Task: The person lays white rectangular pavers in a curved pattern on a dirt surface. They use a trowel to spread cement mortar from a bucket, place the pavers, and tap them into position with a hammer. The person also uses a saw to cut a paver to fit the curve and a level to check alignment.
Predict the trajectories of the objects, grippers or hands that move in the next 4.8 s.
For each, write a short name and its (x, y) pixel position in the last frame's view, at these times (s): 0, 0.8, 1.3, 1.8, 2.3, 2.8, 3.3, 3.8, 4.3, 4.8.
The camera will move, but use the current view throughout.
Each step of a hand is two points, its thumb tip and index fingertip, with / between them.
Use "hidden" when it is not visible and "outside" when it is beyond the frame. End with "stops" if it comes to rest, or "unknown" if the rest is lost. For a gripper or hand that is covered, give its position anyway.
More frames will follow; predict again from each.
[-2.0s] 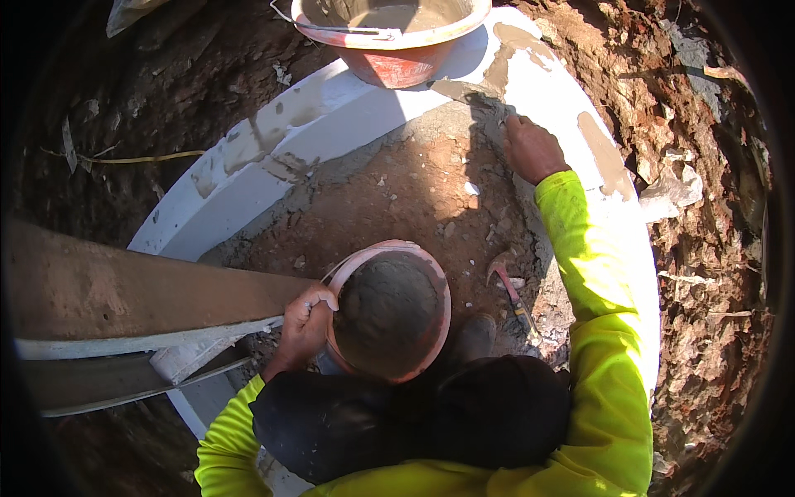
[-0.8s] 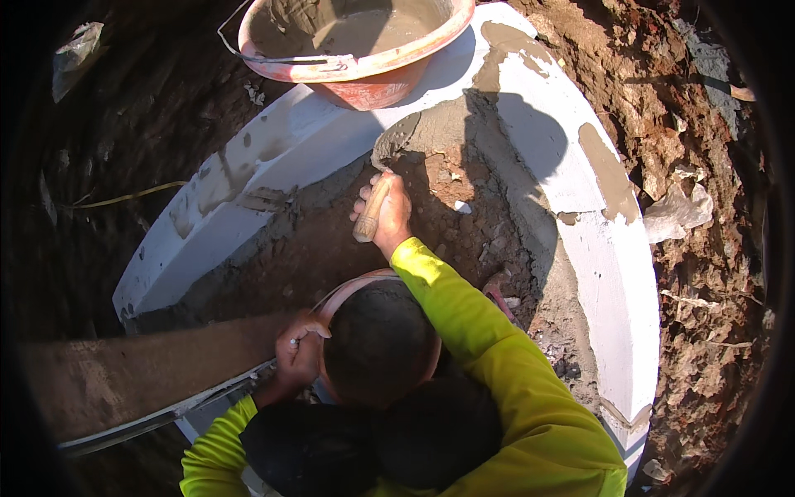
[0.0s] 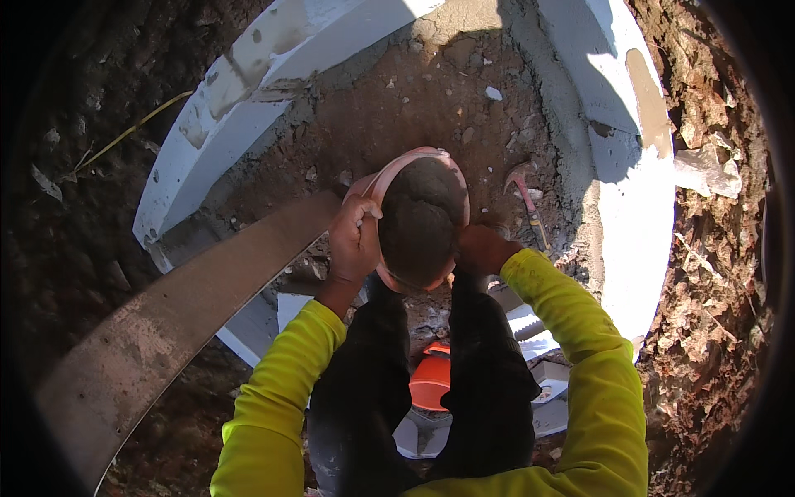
wooden-handled trowel: (440, 255) (468, 58) (403, 74) (339, 113) (303, 137) (325, 138) (447, 272) (447, 272) (439, 282) (363, 109)
small pink bucket of dark mortar: (415, 221) (385, 249) (363, 233) (363, 233) (363, 233) (363, 233) (361, 247) (392, 241) (386, 251) (387, 247)
left hand: (367, 211)/(375, 213) (332, 299)/(337, 291) (308, 358)/(316, 336) (311, 423)/(318, 399) (316, 422)/(320, 396) (321, 419)/(325, 394) (316, 284)/(321, 274) (361, 295)/(359, 276) (350, 297)/(351, 280) (349, 295)/(353, 278)
right hand: (459, 253)/(458, 240) (478, 89)/(480, 74) (405, 68)/(389, 79) (346, 96)/(332, 108) (311, 112)/(296, 126) (329, 116)/(315, 132) (448, 275)/(444, 256) (461, 273)/(462, 261) (449, 315)/(448, 297) (366, 128)/(370, 116)

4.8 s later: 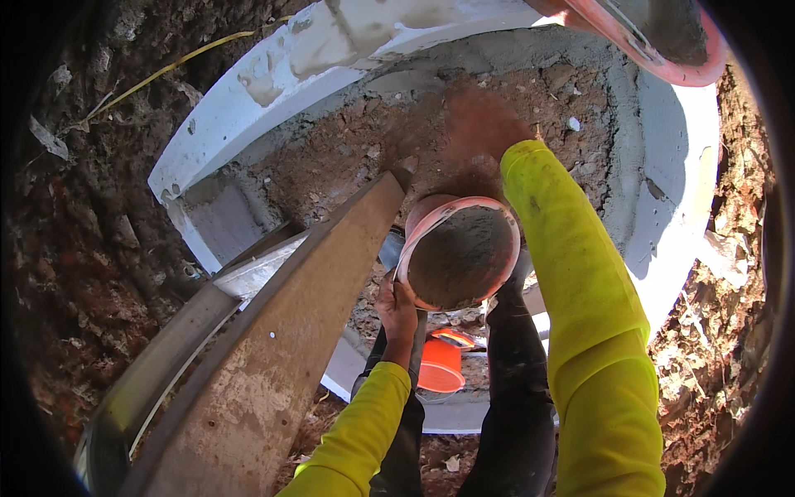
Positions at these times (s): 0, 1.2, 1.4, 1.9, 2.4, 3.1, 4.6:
wooden-handled trowel: (445, 97) (478, 269) (472, 270) (463, 289) hidden hidden hidden
small pink bucket of dark mortar: (457, 252) (477, 252) (470, 254) (412, 290) stops
left hand: (396, 283)/(401, 266) (429, 278)/(434, 274) (421, 277)/(426, 276) (369, 313)/(368, 301) (136, 468)/(120, 447) unknown
right hand: (455, 124)/(459, 111) (498, 284)/(500, 281) (489, 301)/(492, 293) (465, 326)/(475, 297) unknown

